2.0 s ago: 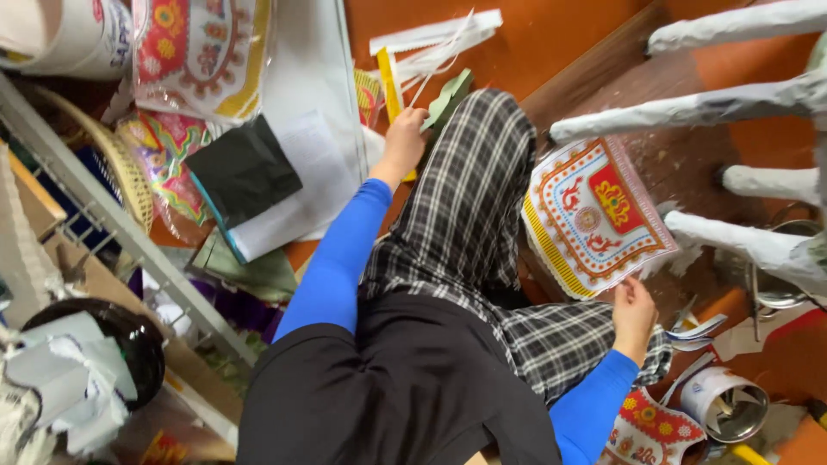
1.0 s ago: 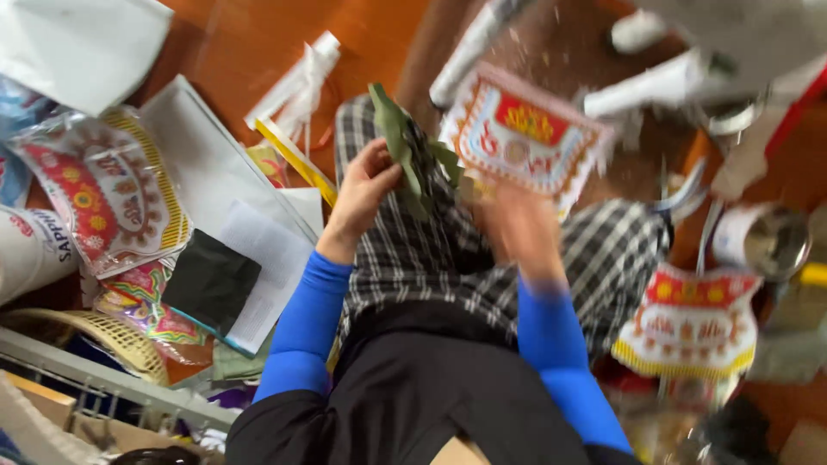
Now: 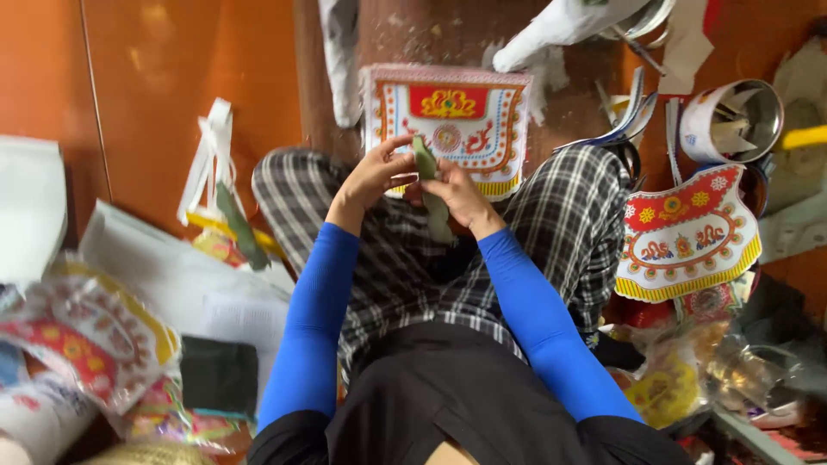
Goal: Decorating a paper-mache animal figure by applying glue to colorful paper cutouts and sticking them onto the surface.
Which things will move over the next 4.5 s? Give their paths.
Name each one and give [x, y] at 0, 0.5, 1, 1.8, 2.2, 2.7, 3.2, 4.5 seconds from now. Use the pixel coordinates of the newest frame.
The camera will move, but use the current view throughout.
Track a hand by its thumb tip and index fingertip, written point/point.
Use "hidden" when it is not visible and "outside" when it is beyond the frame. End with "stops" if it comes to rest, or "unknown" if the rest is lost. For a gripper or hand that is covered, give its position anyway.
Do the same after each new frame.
dark green paper cutout: [428, 178] [451, 138] [437, 141] [459, 123] [457, 135] [461, 124] [440, 120] hidden
rectangular patterned saddle paper: [447, 129] [447, 129] [447, 129] [447, 129] [447, 129] [447, 129] [438, 122] [426, 185]
left hand: [415, 155]/[412, 137] [436, 146]/[432, 139] [438, 134]/[438, 135] [454, 90]/[452, 55] [459, 125]/[477, 96] [468, 142]/[475, 91] [433, 160]/[439, 136] [404, 194]/[402, 188]
right hand: [415, 186]/[417, 170] [442, 158]/[456, 132] [450, 162]/[454, 123] [456, 147]/[469, 121] [456, 146]/[468, 125] [448, 179]/[450, 152] [437, 176]/[436, 168] [463, 226]/[458, 222]

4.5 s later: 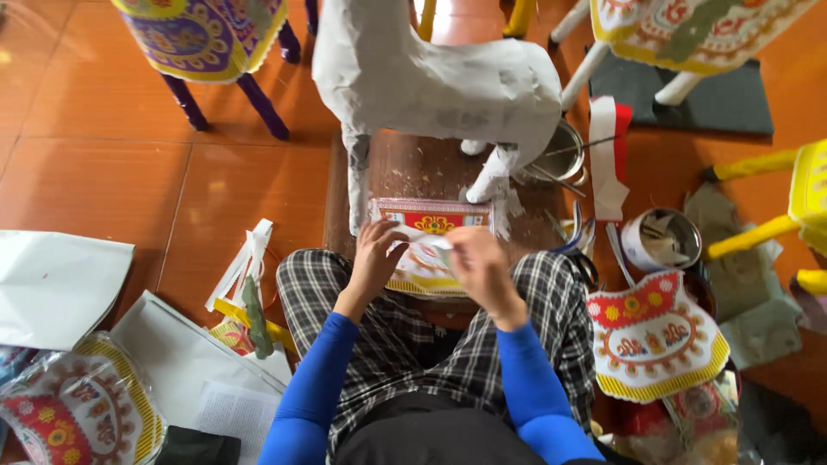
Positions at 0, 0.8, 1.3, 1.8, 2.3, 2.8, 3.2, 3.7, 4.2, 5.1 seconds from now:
dark green paper cutout: hidden [450, 192] [439, 155] [439, 142] [441, 144] [442, 141] [417, 162] stops
rectangular patterned saddle paper: [426, 248] [449, 192] [437, 149] [436, 139] [435, 135] [430, 136] [432, 155] stops
left hand: [409, 246]/[408, 240] [364, 164]/[367, 171] [347, 124]/[344, 135] [348, 119]/[336, 127] [483, 60]/[452, 23] [472, 51]/[449, 23] [432, 46]/outside [352, 116]/[303, 71] unknown
right hand: [450, 248]/[446, 243] [555, 147]/[556, 141] [531, 105]/[556, 91] [533, 90]/[559, 80] [531, 84]/[551, 70] [513, 108]/[513, 104] [434, 245]/[434, 236] [435, 253]/[433, 258] [428, 273]/[425, 266] [423, 279]/[424, 282]

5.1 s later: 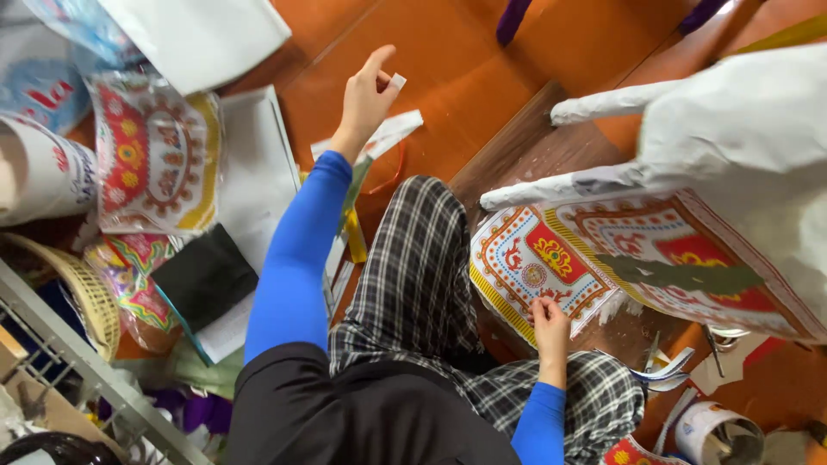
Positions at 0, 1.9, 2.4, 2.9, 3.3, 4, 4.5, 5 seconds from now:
curved red, white and yellow patterned papers: [633, 455] [633, 455] [633, 455] outside outside outside stops
left hand: [395, 86]/[393, 57] [631, 79]/[625, 63] [490, 257]/[491, 257] [484, 253]/[480, 249] [484, 256]/[480, 253] [484, 258]/[479, 255] [483, 259]/[482, 255] [526, 315]/[525, 308]
right hand: [535, 301]/[531, 301] [517, 295]/[519, 288] [606, 346]/[606, 348] [655, 449]/[642, 459] outside outside outside [626, 427]/[626, 424]

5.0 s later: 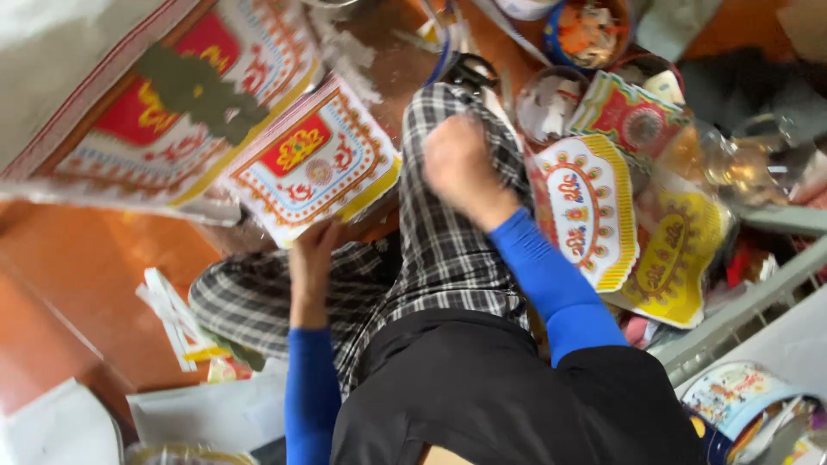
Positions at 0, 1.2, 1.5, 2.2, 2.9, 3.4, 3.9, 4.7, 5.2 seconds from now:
small colorful cutout with white back: hidden hidden [317, 116] [157, 302] outside outside hidden hidden hidden
yellow paper strips with pale backs: [204, 379] [204, 379] [204, 379] [204, 379] [204, 379] [204, 379] [204, 379] [265, 381] [181, 429]
left hand: [333, 228]/[335, 220] [244, 276]/[239, 270] [250, 247]/[233, 235] [154, 301]/[141, 322] unknown
right hand: [437, 153]/[433, 154] [337, 40]/[327, 27] [330, 111]/[330, 109] [177, 280]/[154, 284] outside outside [152, 59]/[143, 51] [376, 236]/[377, 236] [341, 277]/[336, 277]

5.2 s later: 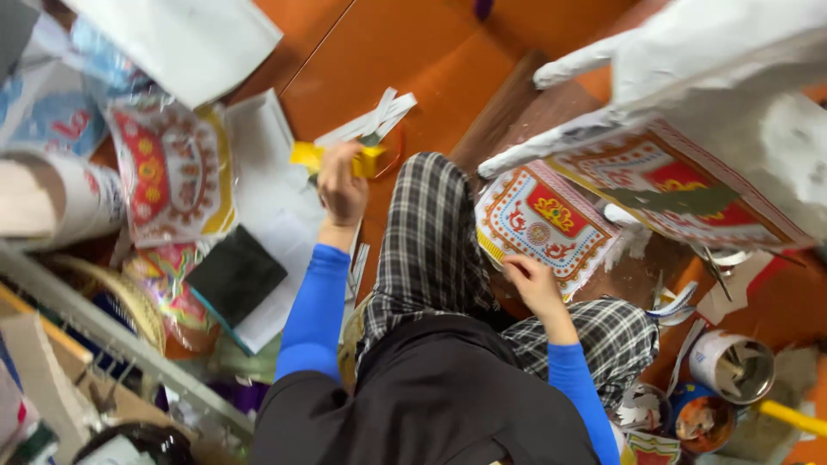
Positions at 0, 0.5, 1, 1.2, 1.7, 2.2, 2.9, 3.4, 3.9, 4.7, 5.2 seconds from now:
yellow paper strips with pale backs: [336, 158] [517, 245] [483, 210] [483, 211] [491, 208] [495, 197] [493, 194] [496, 203] [501, 220] stops
thin glue brush: [755, 258] [755, 258] [723, 233] [724, 222] [723, 218] [733, 210] [663, 239] [647, 275] [554, 207] [559, 219] [528, 253]
left hand: [362, 156]/[366, 147] [540, 255]/[536, 246] [501, 229]/[496, 231] [501, 225]/[500, 223] [502, 232]/[503, 224] [504, 230]/[502, 219] [506, 224]/[501, 212] [506, 230]/[502, 219] [500, 244]/[500, 233] [493, 247]/[496, 240] [489, 247]/[490, 243]
right hand: [505, 266]/[502, 260] [597, 218]/[594, 220] [718, 236]/[718, 233] [715, 237]/[713, 236] [654, 252]/[708, 232] [681, 238]/[708, 229] [662, 250]/[658, 243] [625, 297]/[618, 293] [556, 245]/[551, 230] [561, 258]/[559, 239] [539, 292]/[539, 272]

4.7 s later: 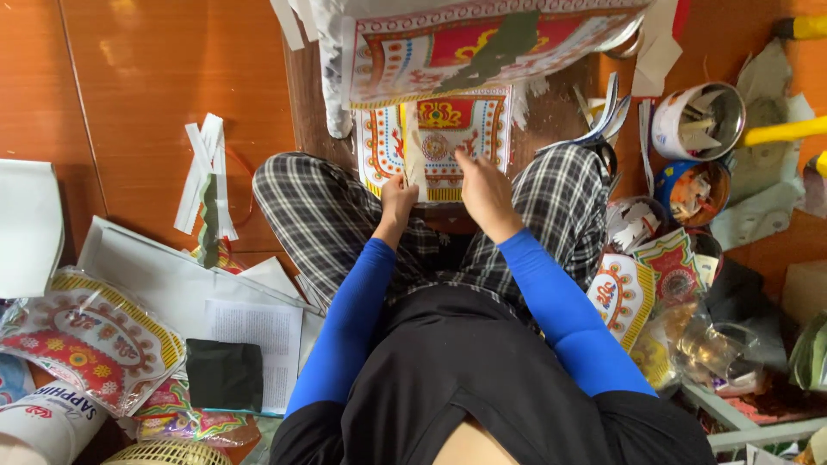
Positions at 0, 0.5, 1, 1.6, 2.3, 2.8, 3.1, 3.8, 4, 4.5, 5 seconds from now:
yellow paper strips with pale backs: [412, 152] [410, 148] [409, 142] [414, 150] [410, 141] [418, 145] [411, 141] [403, 138] [411, 135] [405, 130] [425, 169]
thin glue brush: [439, 136] [438, 187] [438, 217] [458, 166] [407, 106] [428, 131] [406, 127] [420, 182] [426, 204] [588, 128] [660, 50]
left hand: [416, 186]/[414, 177] [413, 187]/[411, 182] [413, 177]/[407, 174] [415, 172]/[414, 176] [412, 167]/[417, 175] [414, 167]/[416, 173] [415, 173]/[417, 174] [406, 151]/[420, 156] [391, 148]/[412, 152] [409, 164]/[410, 155] [407, 156]/[424, 145]
right hand: [468, 168]/[455, 150] [471, 212]/[460, 191] [471, 247]/[456, 230] [490, 206]/[475, 183] [438, 134]/[423, 117] [460, 154]/[445, 138] [445, 159]/[429, 140] [457, 222]/[445, 197] [463, 241]/[451, 216] [589, 135]/[588, 118] [461, 190]/[440, 178]

